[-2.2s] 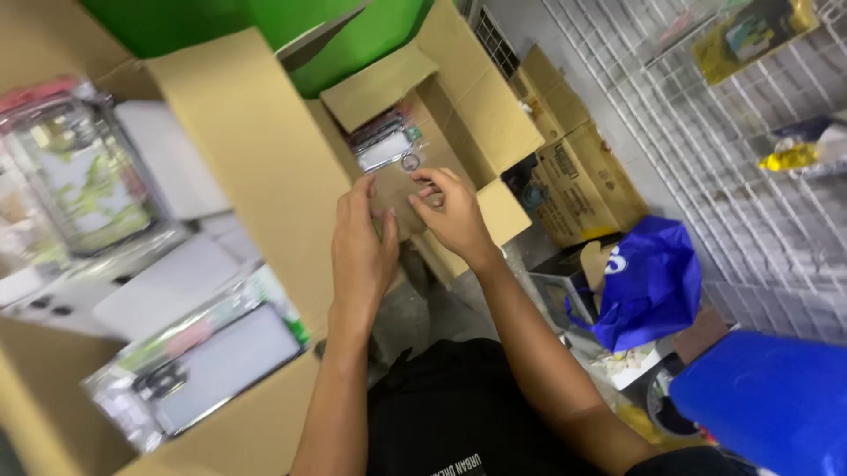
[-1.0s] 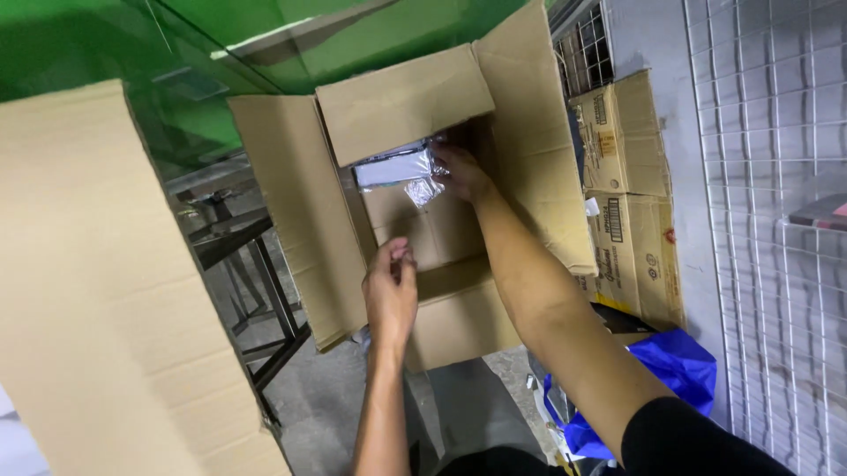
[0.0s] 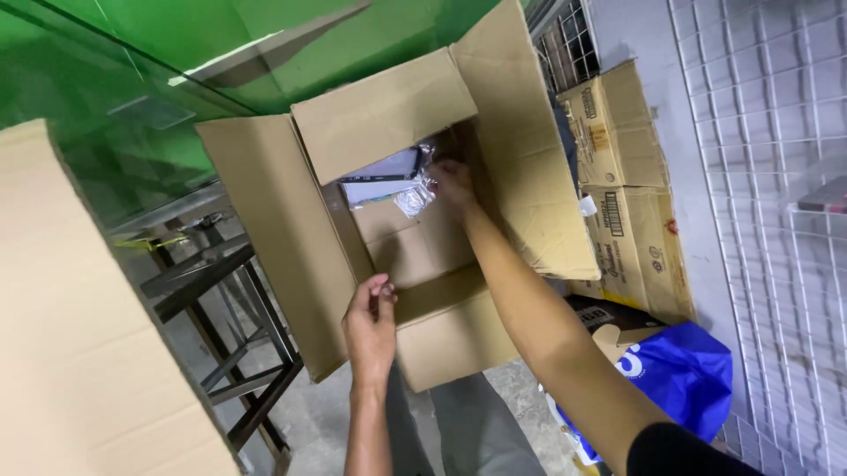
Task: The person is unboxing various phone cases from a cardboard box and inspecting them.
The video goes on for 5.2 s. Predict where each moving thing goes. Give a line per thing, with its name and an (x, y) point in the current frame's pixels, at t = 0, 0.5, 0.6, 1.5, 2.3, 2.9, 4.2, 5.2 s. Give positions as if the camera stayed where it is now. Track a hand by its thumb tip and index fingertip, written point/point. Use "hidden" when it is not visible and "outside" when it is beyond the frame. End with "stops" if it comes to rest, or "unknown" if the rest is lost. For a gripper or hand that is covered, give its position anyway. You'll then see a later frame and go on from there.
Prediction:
black phone case: hidden (413, 244) (406, 254) (401, 266) (397, 387) outside outside outside
clear plastic sleeve with pink NEW tag: hidden (414, 241) (408, 253) (390, 262) (387, 370) outside outside outside
bagged clear phone case with green tag: hidden hidden hidden (413, 178) (466, 329) hidden hidden hidden
left hand: (385, 291)/(385, 279) (430, 287)/(399, 249) (417, 280)/(397, 253) (400, 288)/(389, 282) (377, 405)/(368, 401) outside outside outside
right hand: (430, 166)/(434, 165) (426, 267)/(430, 263) (422, 278)/(425, 272) (425, 172)/(427, 169) (494, 263)/(488, 261) outside outside outside

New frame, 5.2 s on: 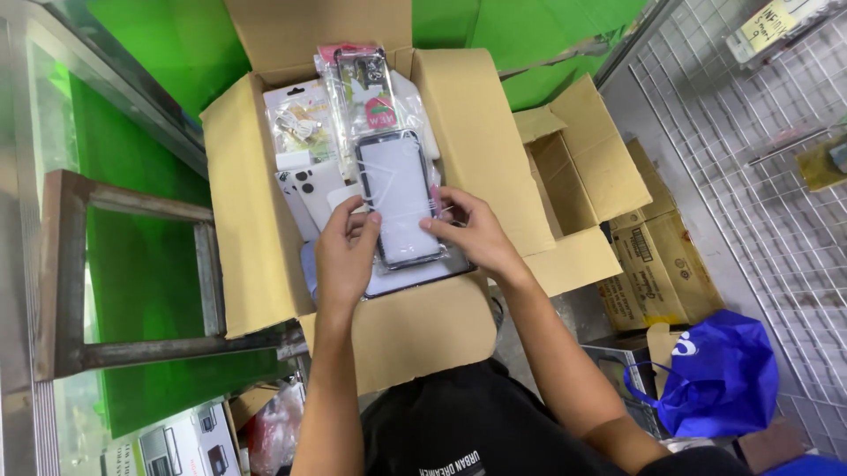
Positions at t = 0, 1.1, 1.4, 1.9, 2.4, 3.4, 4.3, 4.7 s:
black phone case: (398, 198) (376, 191) (393, 181) (449, 166) (430, 182) (430, 175) (454, 173) (458, 168)
clear plastic sleeve with pink NEW tag: (393, 178) (372, 172) (399, 163) (468, 161) (451, 182) (450, 167) (466, 169) (479, 163)
white paper case insert: (398, 198) (376, 191) (393, 181) (447, 166) (426, 185) (429, 176) (452, 174) (456, 169)
left hand: (376, 216)/(362, 200) (355, 209)/(341, 191) (357, 196)/(349, 178) (387, 214)/(364, 196) (379, 213)/(369, 207) (375, 220)/(368, 217) (362, 215)/(360, 212) (363, 220)/(358, 209)
right hand: (423, 226)/(425, 199) (402, 210)/(412, 192) (414, 217)/(418, 200) (432, 205)/(445, 196) (412, 219)/(420, 207) (420, 219)/(436, 207) (448, 208)/(455, 203) (439, 214)/(455, 196)

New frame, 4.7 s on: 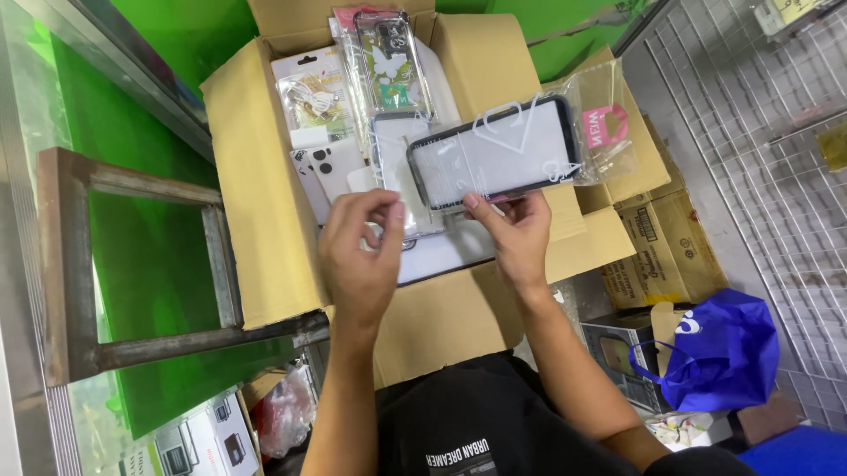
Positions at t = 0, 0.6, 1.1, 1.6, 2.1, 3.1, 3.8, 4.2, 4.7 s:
black phone case: (494, 151) (520, 134) (518, 133) (494, 154) (506, 111) (496, 113) (497, 112) (496, 111) (499, 121)
clear plastic sleeve with pink NEW tag: (516, 145) (544, 128) (543, 131) (515, 159) (526, 101) (519, 101) (521, 102) (516, 99) (520, 113)
white paper case insert: (491, 152) (517, 135) (516, 134) (492, 158) (504, 113) (494, 116) (493, 116) (494, 115) (496, 123)
left hand: (400, 208)/(395, 197) (439, 181)/(436, 169) (458, 144)/(444, 140) (445, 156)/(439, 162) (443, 166)/(447, 168) (436, 154)/(422, 143) (420, 141)/(412, 143) (416, 144)/(419, 141) (421, 149)/(410, 126)
right hand: (472, 199)/(489, 181) (501, 182)/(513, 164) (499, 167)/(506, 152) (483, 182)/(486, 167) (500, 153)/(503, 145) (489, 163)/(498, 144) (490, 161)/(504, 151) (492, 157)/(497, 145) (491, 164)/(490, 148)

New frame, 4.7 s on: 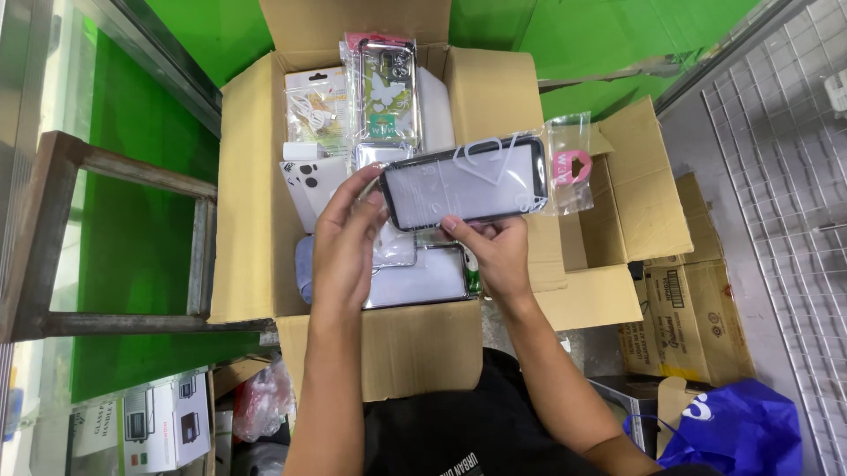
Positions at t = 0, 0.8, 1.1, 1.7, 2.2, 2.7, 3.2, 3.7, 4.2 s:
black phone case: (463, 182) (467, 181) (458, 181) (456, 180) (445, 184) (400, 187) (385, 194) (336, 227) (379, 207)
clear plastic sleeve with pink NEW tag: (486, 178) (491, 178) (479, 175) (474, 173) (464, 174) (471, 158) (472, 143) (555, 106) (402, 169)
white paper case insert: (461, 184) (464, 183) (455, 182) (453, 182) (442, 185) (396, 189) (382, 195) (332, 229) (379, 207)
left hand: (377, 197)/(375, 172) (388, 217)/(382, 214) (390, 229)/(387, 217) (372, 230)/(375, 219) (381, 232)/(374, 223) (357, 236)/(339, 227) (344, 250)/(328, 240) (270, 252)/(258, 234) (303, 196)/(296, 173)
right hand: (450, 221)/(455, 205) (454, 220)/(460, 211) (452, 221)/(457, 212) (455, 221)/(462, 213) (450, 223)/(451, 211) (460, 204)/(463, 206) (481, 189)/(473, 173) (533, 155)/(529, 140) (453, 194)/(444, 182)

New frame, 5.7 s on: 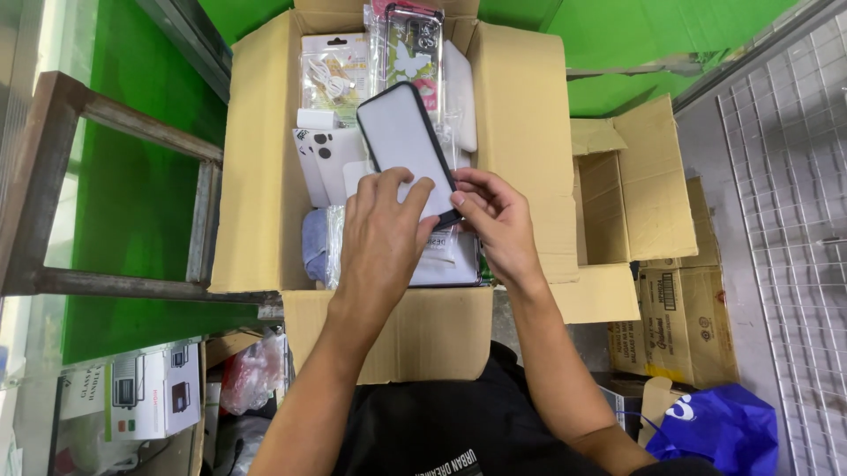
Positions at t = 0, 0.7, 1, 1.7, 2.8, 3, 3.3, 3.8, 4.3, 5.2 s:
black phone case: (408, 155) (425, 134) (441, 130) (441, 160) (396, 163) (397, 163) (391, 162) (392, 160) (385, 190) (397, 198)
clear plastic sleeve with pink NEW tag: (430, 178) (458, 134) (474, 141) (462, 177) (417, 189) (423, 184) (419, 177) (425, 178) (477, 135) (388, 135)
white paper case insert: (404, 149) (422, 130) (378, 136) (300, 178) (333, 177) (326, 172) (321, 166) stops
left hand: (431, 224)/(429, 181) (444, 202)/(429, 172) (359, 167)/(349, 151) (279, 163)/(287, 147) (322, 159)/(331, 165) (320, 163)/(332, 143) (353, 186)/(351, 180) (366, 189)/(362, 188) (365, 206)/(355, 205) (361, 216)/(364, 215)
right hand: (457, 197)/(457, 173) (462, 192)/(471, 161) (478, 179)/(485, 154) (477, 205)/(482, 187) (434, 214)/(443, 194) (435, 214)/(445, 193) (432, 218)/(440, 195) (447, 209)/(449, 202) (516, 170)/(521, 160) (421, 235)/(433, 177)

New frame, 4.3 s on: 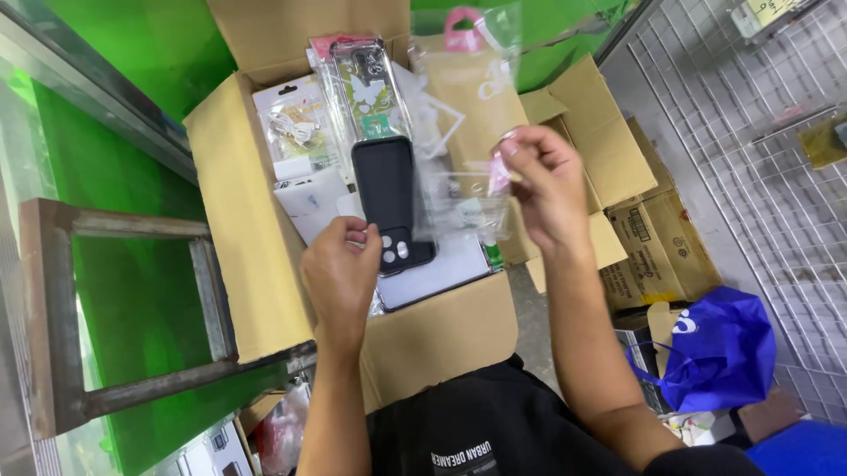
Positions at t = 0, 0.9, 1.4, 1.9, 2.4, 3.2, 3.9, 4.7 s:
black phone case: (390, 205) (405, 209) (405, 209) (405, 209) (405, 209) (405, 209) (411, 213) (404, 258)
clear plastic sleeve with pink NEW tag: (463, 126) (377, 151) (391, 141) (381, 153) (382, 156) (389, 164) (465, 132) (448, 241)
left hand: (372, 227)/(362, 228) (373, 237)/(374, 235) (385, 242)/(378, 221) (398, 242)/(379, 213) (397, 246)/(380, 213) (382, 252)/(366, 230) (389, 242)/(379, 246) (352, 231)/(350, 219)
right hand: (510, 148)/(512, 138) (440, 237)/(433, 179) (441, 220)/(443, 199) (429, 241)/(429, 222) (428, 249)/(428, 228) (436, 256)/(431, 231) (492, 212)/(492, 193) (478, 212)/(468, 216)

